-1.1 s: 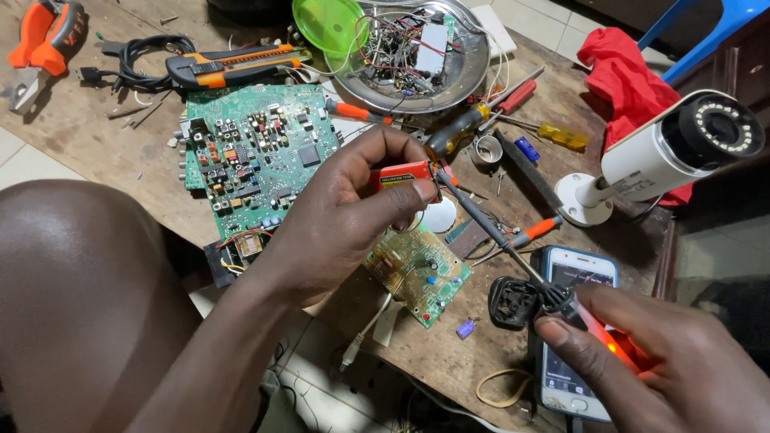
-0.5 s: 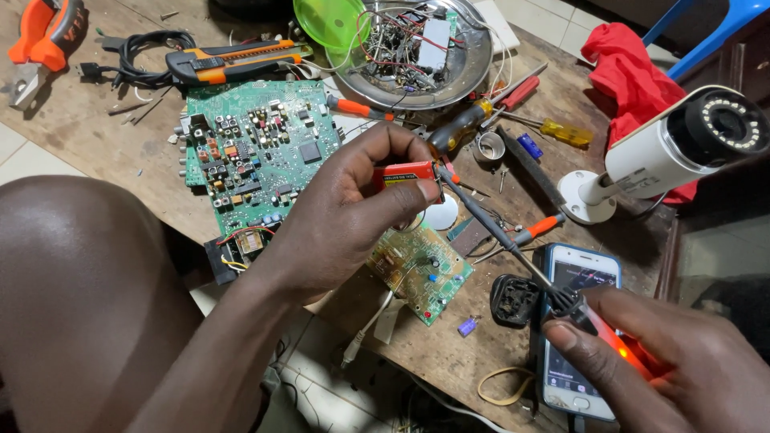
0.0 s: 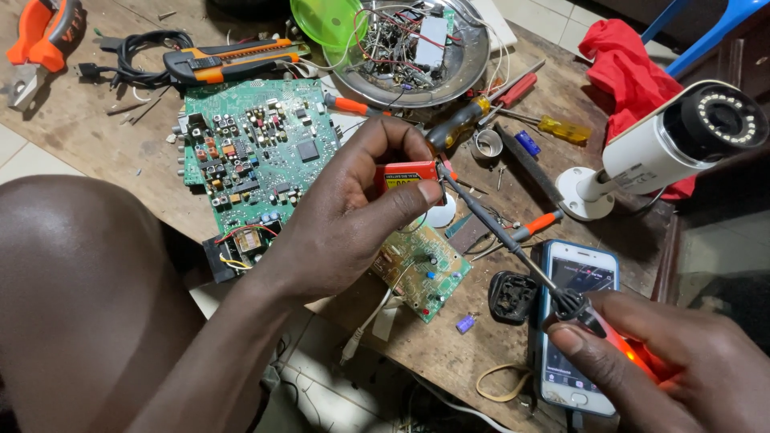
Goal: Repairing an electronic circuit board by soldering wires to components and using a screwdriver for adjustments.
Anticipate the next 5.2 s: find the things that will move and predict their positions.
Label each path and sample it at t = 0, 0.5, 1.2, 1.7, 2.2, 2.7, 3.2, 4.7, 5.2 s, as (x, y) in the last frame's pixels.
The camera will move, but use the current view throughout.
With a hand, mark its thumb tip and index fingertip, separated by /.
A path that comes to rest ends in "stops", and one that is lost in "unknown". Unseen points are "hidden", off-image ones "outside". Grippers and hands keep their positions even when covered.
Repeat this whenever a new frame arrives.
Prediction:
small flat red battery: (410, 177) (406, 174) (403, 172) (402, 172) (406, 173) (406, 171) (408, 173) (410, 173) (442, 196)
soldering iron with glowing red handle: (573, 308) (545, 307) (546, 309) (547, 310) (545, 309) (541, 312) (545, 310) (564, 319) (579, 250)
left hand: (431, 198)/(432, 170) (422, 184)/(425, 161) (428, 190)/(424, 160) (424, 191)/(424, 159) (425, 189)/(426, 163) (425, 179)/(425, 156) (423, 179)/(429, 160) (425, 185)/(430, 161) (461, 212)/(464, 183)
right hand: (566, 340)/(562, 360) (541, 348)/(555, 339) (540, 350)/(557, 346) (538, 354)/(565, 357) (540, 349)/(563, 348) (532, 348)/(555, 333) (538, 349)/(556, 334) (560, 356)/(571, 349) (507, 303)/(521, 280)

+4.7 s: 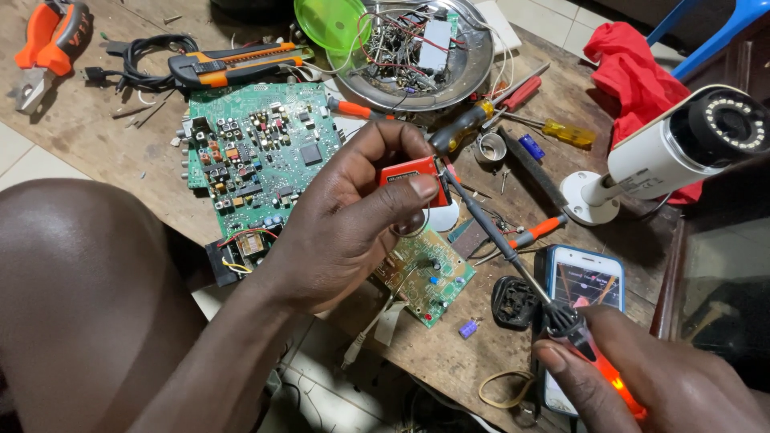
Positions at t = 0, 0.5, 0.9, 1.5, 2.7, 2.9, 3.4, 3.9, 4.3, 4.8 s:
small flat red battery: (413, 178) (444, 201) (489, 222) (489, 220) (500, 225) (518, 224) (529, 235) (533, 251) (506, 244) (419, 137)
soldering iron with glowing red handle: (565, 322) (580, 255) (600, 237) (615, 247) (615, 251) (637, 240) (650, 244) (648, 248) (640, 239) outside
left hand: (427, 190)/(432, 166) (463, 216)/(466, 188) (497, 240)/(501, 217) (494, 237)/(494, 210) (469, 238)/(497, 220) (481, 241)/(506, 233) (510, 257)/(520, 229) (514, 272)/(513, 262) (517, 274)/(531, 236) (384, 125)/(443, 122)
right hand: (561, 360)/(572, 353) (508, 307)/(523, 284) (515, 278)/(539, 274) (527, 280)/(546, 267) (527, 285)/(548, 281) (543, 269)/(557, 272) (563, 272)/(586, 281) (566, 278)/(590, 280) (561, 271)/(577, 280) outside/(717, 206)

